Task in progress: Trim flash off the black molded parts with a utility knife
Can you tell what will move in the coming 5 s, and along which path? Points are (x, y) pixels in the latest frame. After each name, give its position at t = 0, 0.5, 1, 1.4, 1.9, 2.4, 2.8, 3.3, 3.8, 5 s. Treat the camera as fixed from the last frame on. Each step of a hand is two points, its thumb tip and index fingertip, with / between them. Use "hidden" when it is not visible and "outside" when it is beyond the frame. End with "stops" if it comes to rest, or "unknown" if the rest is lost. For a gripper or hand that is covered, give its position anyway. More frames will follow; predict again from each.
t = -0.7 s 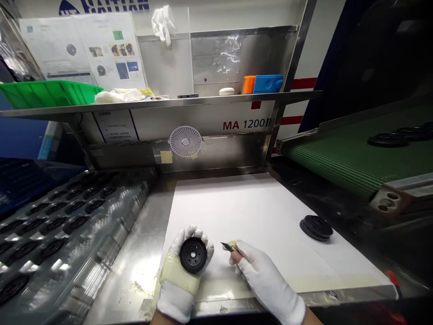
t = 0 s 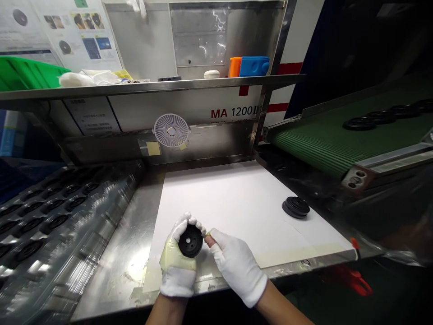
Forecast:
utility knife: (205, 236) (202, 241) (197, 238) (185, 219) (184, 219) (192, 231) (213, 232) (207, 252) (198, 229) (209, 230)
black molded plastic disc: (190, 241) (190, 238) (189, 227) (169, 219) (172, 217) (183, 220) (204, 225) (195, 248) (187, 225) (200, 224)
left hand: (187, 223)/(187, 216) (186, 221)/(186, 215) (183, 212)/(184, 202) (167, 199)/(167, 194) (168, 201)/(175, 190) (177, 204)/(178, 192) (200, 205)/(196, 199) (191, 223)/(194, 211) (184, 206)/(182, 201) (197, 203)/(197, 200)
right hand: (209, 237)/(211, 248) (208, 242)/(209, 253) (202, 239)/(200, 248) (188, 221)/(189, 229) (187, 221)/(186, 228) (197, 229)/(196, 238) (220, 233)/(215, 241) (217, 252)/(210, 258) (203, 231)/(200, 239) (215, 232)/(212, 240)

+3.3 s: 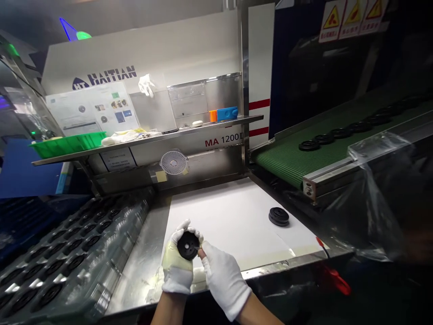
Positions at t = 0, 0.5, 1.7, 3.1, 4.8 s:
utility knife: (198, 249) (194, 237) (203, 239) (200, 241) hidden
black molded plastic disc: (188, 245) (188, 235) (197, 237) (195, 236) hidden
left hand: (185, 228)/(188, 221) (182, 219)/(182, 216) (192, 217)/(193, 215) (188, 219)/(189, 217) (184, 211)/(187, 210)
right hand: (203, 248)/(201, 255) (197, 238)/(196, 245) (207, 239)/(206, 247) (203, 240)/(203, 252) unknown

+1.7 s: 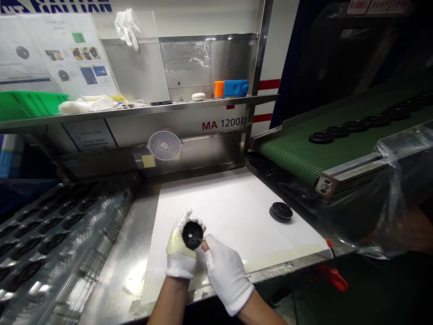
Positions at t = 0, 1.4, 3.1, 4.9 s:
utility knife: (201, 240) (198, 245) hidden (250, 193)
black molded plastic disc: (192, 235) (190, 234) hidden (134, 210)
black molded plastic disc: (321, 138) (321, 138) (321, 138) (252, 208)
left hand: (189, 215)/(189, 212) (184, 218)/(184, 215) (178, 207)/(181, 204) unknown

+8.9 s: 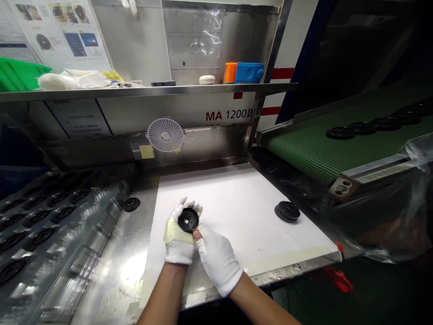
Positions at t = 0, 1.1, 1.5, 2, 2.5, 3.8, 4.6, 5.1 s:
utility knife: (194, 230) (192, 236) (198, 234) (200, 232) (200, 233) (199, 239) (210, 229) (256, 243)
black molded plastic disc: (188, 219) (188, 224) (188, 227) (188, 228) (190, 230) (190, 231) (208, 223) (220, 217)
left hand: (183, 207)/(183, 200) (182, 207)/(182, 202) (185, 208)/(185, 204) (185, 213)/(186, 203) (186, 214)/(189, 204) (187, 215)/(188, 209) unknown
right hand: (198, 231)/(198, 239) (195, 237)/(196, 245) (202, 235)/(201, 243) (203, 236)/(201, 244) (204, 236)/(202, 243) (204, 241)/(202, 248) (212, 229)/(212, 241) (256, 245)/(249, 238)

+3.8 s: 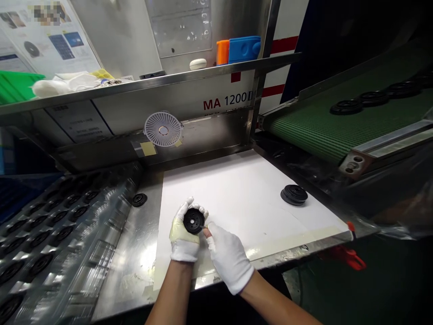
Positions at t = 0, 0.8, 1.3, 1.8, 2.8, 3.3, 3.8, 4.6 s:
utility knife: (204, 227) (212, 217) (261, 227) (252, 227) (231, 227) (221, 230) (222, 231) (251, 226)
black molded plastic disc: (194, 220) (209, 211) (221, 205) (218, 212) (203, 228) (202, 229) (202, 229) (206, 222)
right hand: (208, 228)/(207, 236) (214, 217)/(215, 228) (260, 229)/(254, 223) unknown

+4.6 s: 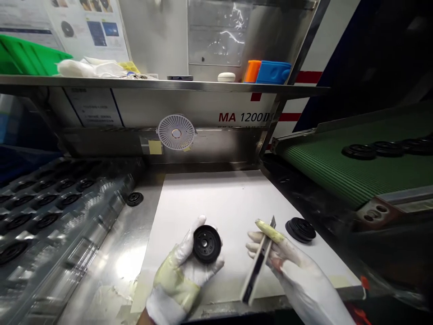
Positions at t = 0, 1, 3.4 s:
utility knife: (258, 262) (261, 278) (248, 271)
black molded plastic disc: (206, 244) (196, 265) hidden
left hand: (192, 234)/(197, 218) (197, 238)/(201, 234) unknown
right hand: (268, 246)/(257, 226) (221, 264)/(223, 261) (212, 259)/(213, 274)

